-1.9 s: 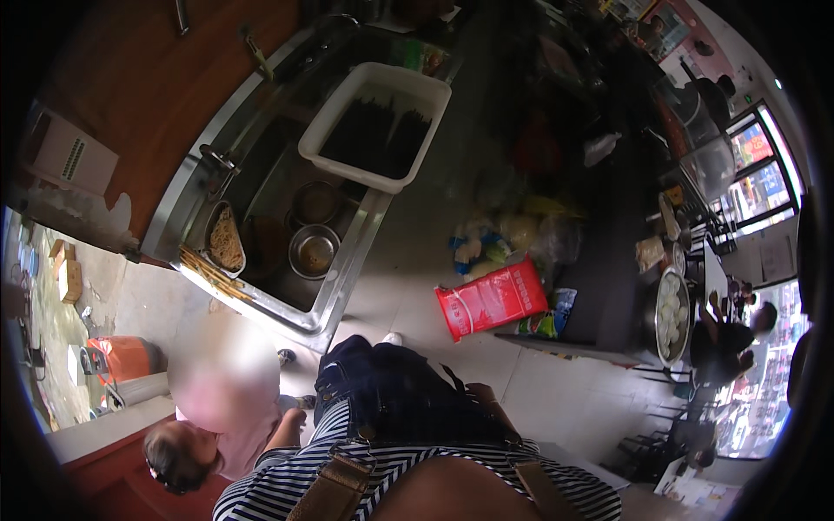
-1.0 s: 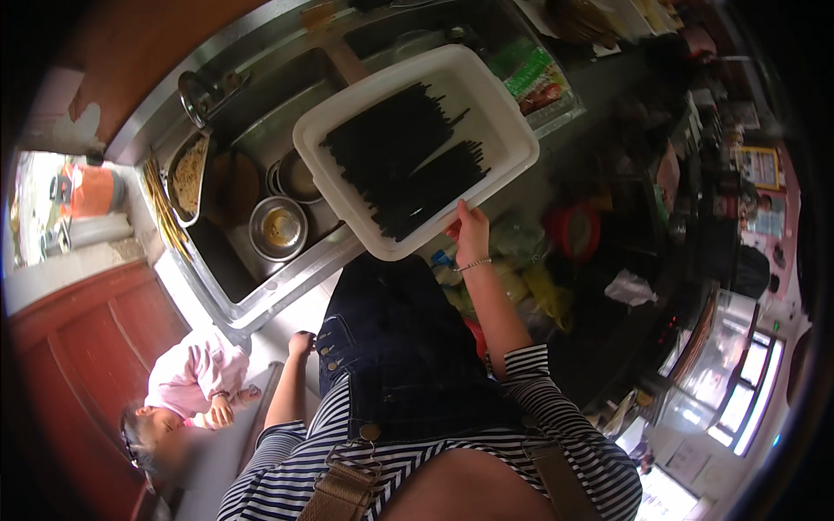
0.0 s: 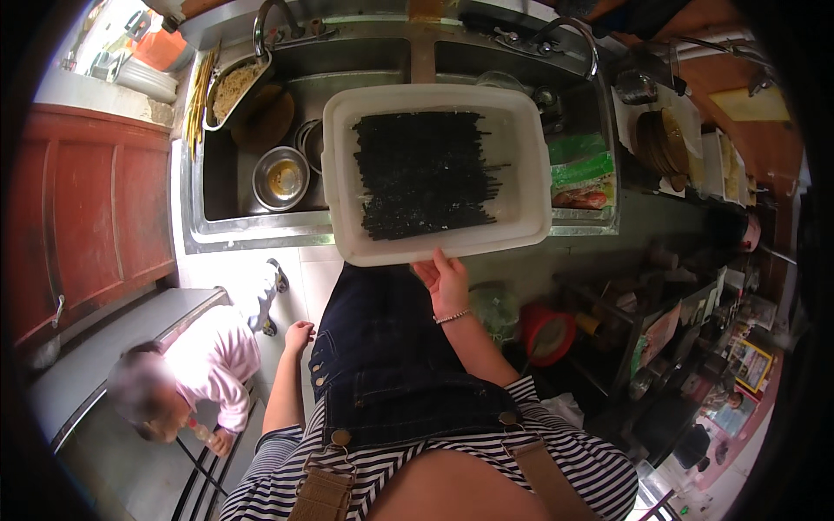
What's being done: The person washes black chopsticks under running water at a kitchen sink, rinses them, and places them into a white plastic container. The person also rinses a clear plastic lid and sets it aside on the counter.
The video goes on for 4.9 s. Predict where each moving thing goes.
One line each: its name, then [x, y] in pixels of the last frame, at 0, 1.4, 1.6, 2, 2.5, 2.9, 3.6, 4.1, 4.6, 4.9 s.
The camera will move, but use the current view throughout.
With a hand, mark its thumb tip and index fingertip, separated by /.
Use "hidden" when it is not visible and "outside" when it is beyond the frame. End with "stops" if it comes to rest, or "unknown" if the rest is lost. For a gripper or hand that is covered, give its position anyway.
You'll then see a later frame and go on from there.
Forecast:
white plastic tub: [435, 172] [463, 185] stops
bundle of black chopsticks: hidden [552, 124] [526, 128] [529, 130] [513, 143] [511, 146] [523, 143] [522, 144] [513, 137] [533, 130]
left hand: [311, 325]/[314, 327] [547, 131]/[539, 127] [522, 133]/[508, 120] [525, 129]/[516, 126] [492, 163]/[490, 160] [491, 167]/[488, 166] [512, 155]/[508, 155] [528, 134]/[522, 123] [521, 139]/[513, 134] [538, 137]/[529, 131]
right hand: [440, 249]/[431, 251] [622, 190]/[621, 189] [626, 199]/[624, 200] [629, 204]/[627, 204] [623, 199]/[622, 198] [627, 202]/[626, 201] [620, 196]/[617, 196] [625, 199]/[622, 199] [625, 201]/[621, 200] [622, 185]/[619, 185]

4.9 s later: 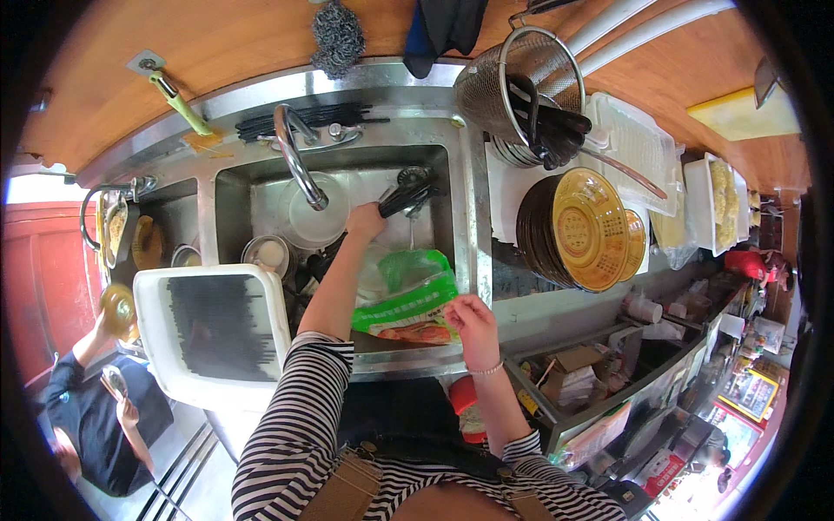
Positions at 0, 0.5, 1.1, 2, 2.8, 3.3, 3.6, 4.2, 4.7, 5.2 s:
bundle of black chopsticks: [379, 211] [394, 221] [351, 215] [376, 194] [347, 218] [347, 220] [342, 216] [377, 213] [361, 271] [353, 299]
left hand: [384, 221]/[376, 212] [397, 228]/[387, 194] [302, 200]/[305, 172] [323, 241]/[333, 235] [349, 211]/[325, 208] [336, 202]/[332, 203] [273, 154]/[272, 155] [324, 243]/[326, 245] [334, 292]/[342, 279] [335, 278]/[343, 273]
right hand: [458, 302]/[454, 302] [383, 206]/[380, 206] [355, 173]/[354, 188] [356, 175]/[361, 179] [368, 200]/[331, 207] [344, 183]/[344, 190] [337, 191]/[337, 194] [374, 186]/[375, 185] [346, 273]/[342, 266] [345, 309]/[336, 296]

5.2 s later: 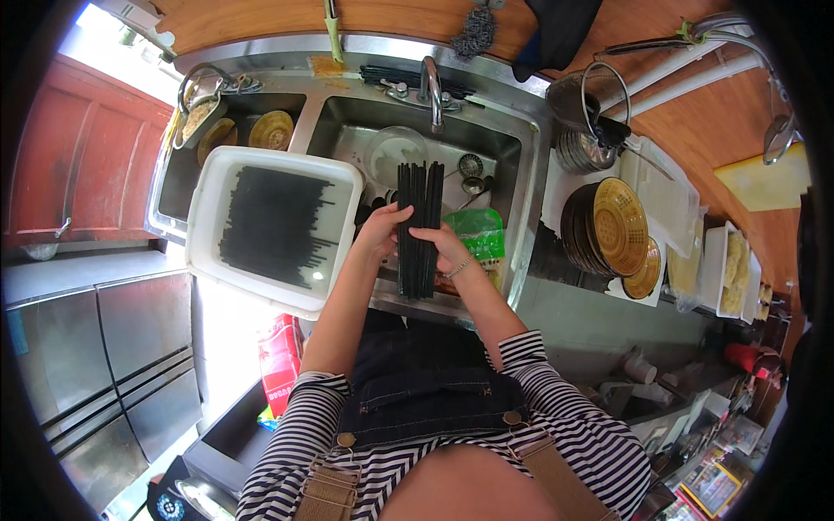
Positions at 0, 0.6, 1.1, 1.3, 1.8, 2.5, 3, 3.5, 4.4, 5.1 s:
bundle of black chopsticks: [418, 228] [420, 229] [437, 225] [442, 227] [456, 231] [464, 224] [442, 217] [435, 221] [432, 220] [467, 219]
left hand: [409, 207]/[415, 207] [411, 212]/[415, 208] [415, 193]/[415, 195] [430, 193]/[427, 196] [428, 189]/[429, 178] [453, 193]/[447, 180] [442, 200]/[434, 204] [444, 206]/[442, 200] [440, 203]/[438, 200] [434, 169]/[432, 177]
right hand: [413, 230]/[406, 220] [417, 234]/[413, 223] [425, 228]/[420, 221] [431, 230]/[425, 223] [450, 218]/[447, 218] [461, 207]/[455, 203] [438, 217]/[432, 213] [434, 222]/[428, 217] [435, 219]/[426, 217] [454, 213]/[444, 212]

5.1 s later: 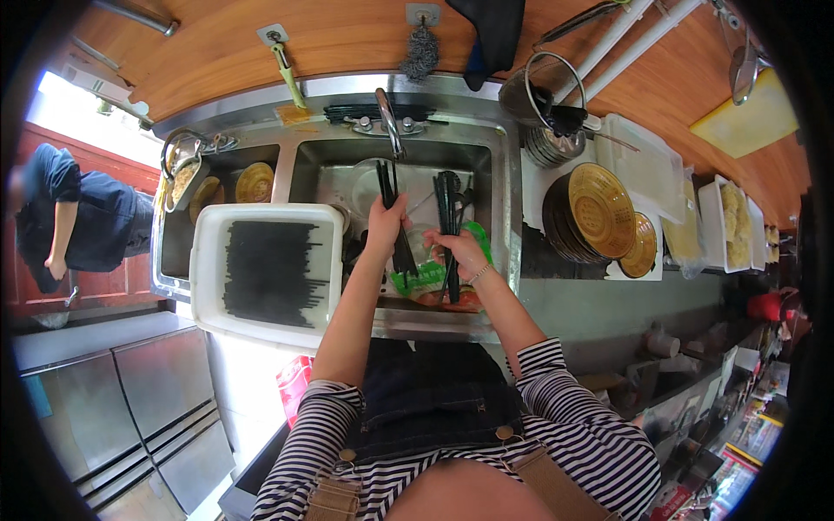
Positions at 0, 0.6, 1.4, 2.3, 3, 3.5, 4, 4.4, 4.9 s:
bundle of black chopsticks: [448, 236] [430, 236] [453, 234] [422, 226] [436, 249] [425, 236] [417, 230] stops
left hand: [407, 195]/[406, 202] [432, 203]/[423, 207] [394, 159]/[396, 166] [432, 200]/[425, 208] [443, 244]/[450, 228] [424, 197]/[420, 188] [423, 197]/[418, 203] stops
right hand: [435, 233]/[425, 234] [437, 235]/[422, 236] [442, 229]/[440, 240] [433, 232]/[421, 230] [460, 211]/[438, 226] [436, 226]/[430, 226] [431, 217]/[421, 223] [429, 219]/[424, 222] [446, 204]/[442, 212]

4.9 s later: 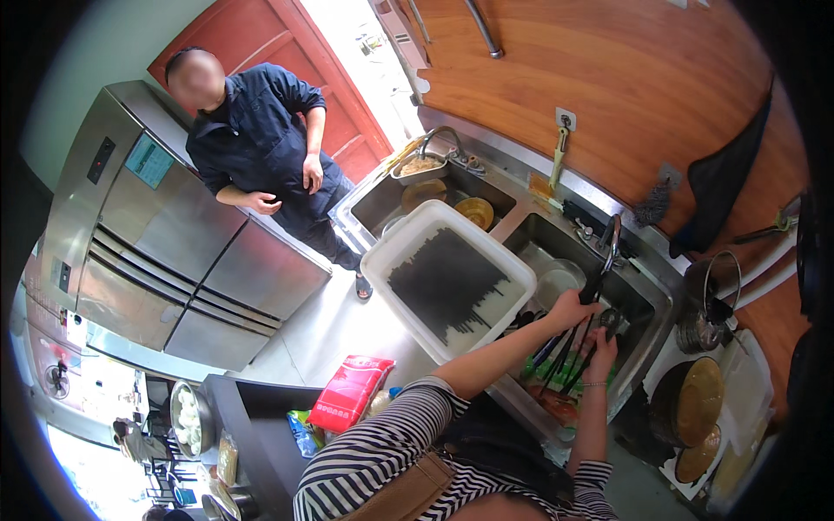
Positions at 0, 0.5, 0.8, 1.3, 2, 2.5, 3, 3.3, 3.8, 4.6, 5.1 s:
bundle of black chopsticks: [575, 332] [583, 368] [580, 327] [574, 340] [495, 315] [454, 268] hidden hidden hidden hidden hidden
left hand: [599, 308]/[592, 311] [587, 381]/[606, 372] [606, 304]/[599, 308] [594, 320]/[586, 310] [446, 316]/[455, 300] [428, 267]/[439, 261] [456, 242]/[463, 238] [449, 244]/[458, 244] [436, 263]/[443, 257] [410, 282]/[418, 279] [411, 251]/[421, 249]
right hand: [606, 329]/[599, 333] [620, 327]/[615, 336] [600, 328]/[588, 329] [567, 333]/[567, 329] [487, 303]/[490, 306] [460, 311]/[465, 305] [510, 377]/[511, 371] [510, 375]/[510, 371] [511, 367]/[511, 363] [506, 366]/[505, 363] [513, 363]/[512, 360]

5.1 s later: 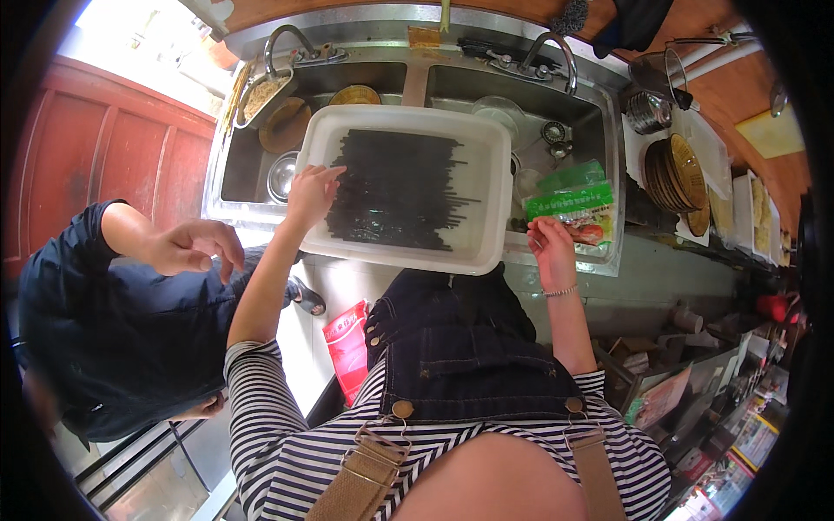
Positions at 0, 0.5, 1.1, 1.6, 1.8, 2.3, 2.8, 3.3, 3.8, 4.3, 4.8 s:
clear plastic lid: [704, 150] [704, 150] [704, 150] [704, 150] [704, 150] [704, 150] [699, 148] [740, 178] [755, 201] [756, 189] [694, 137]
white plastic mesh basket: hidden hidden hidden hidden hidden hidden [690, 150] [686, 138] [687, 135] [689, 208] [466, 234]
left hand: [335, 185]/[345, 174] [424, 199]/[430, 182] [542, 192]/[552, 172] [713, 224]/[709, 217] [722, 259]/[719, 250] [667, 301]/[664, 290] [604, 269]/[608, 251] [688, 146]/[684, 145] [692, 131]/[681, 122] [686, 204]/[673, 190] [453, 386]/[431, 378]
right hand: [543, 223]/[540, 221] [571, 220]/[565, 219] [614, 214]/[606, 215] [738, 224]/[733, 209] [764, 255]/[768, 236] [689, 238]/[691, 230] [689, 165]/[686, 173] [732, 205]/[734, 210] [744, 238]/[743, 241] [738, 211]/[735, 210] [690, 155]/[680, 159]

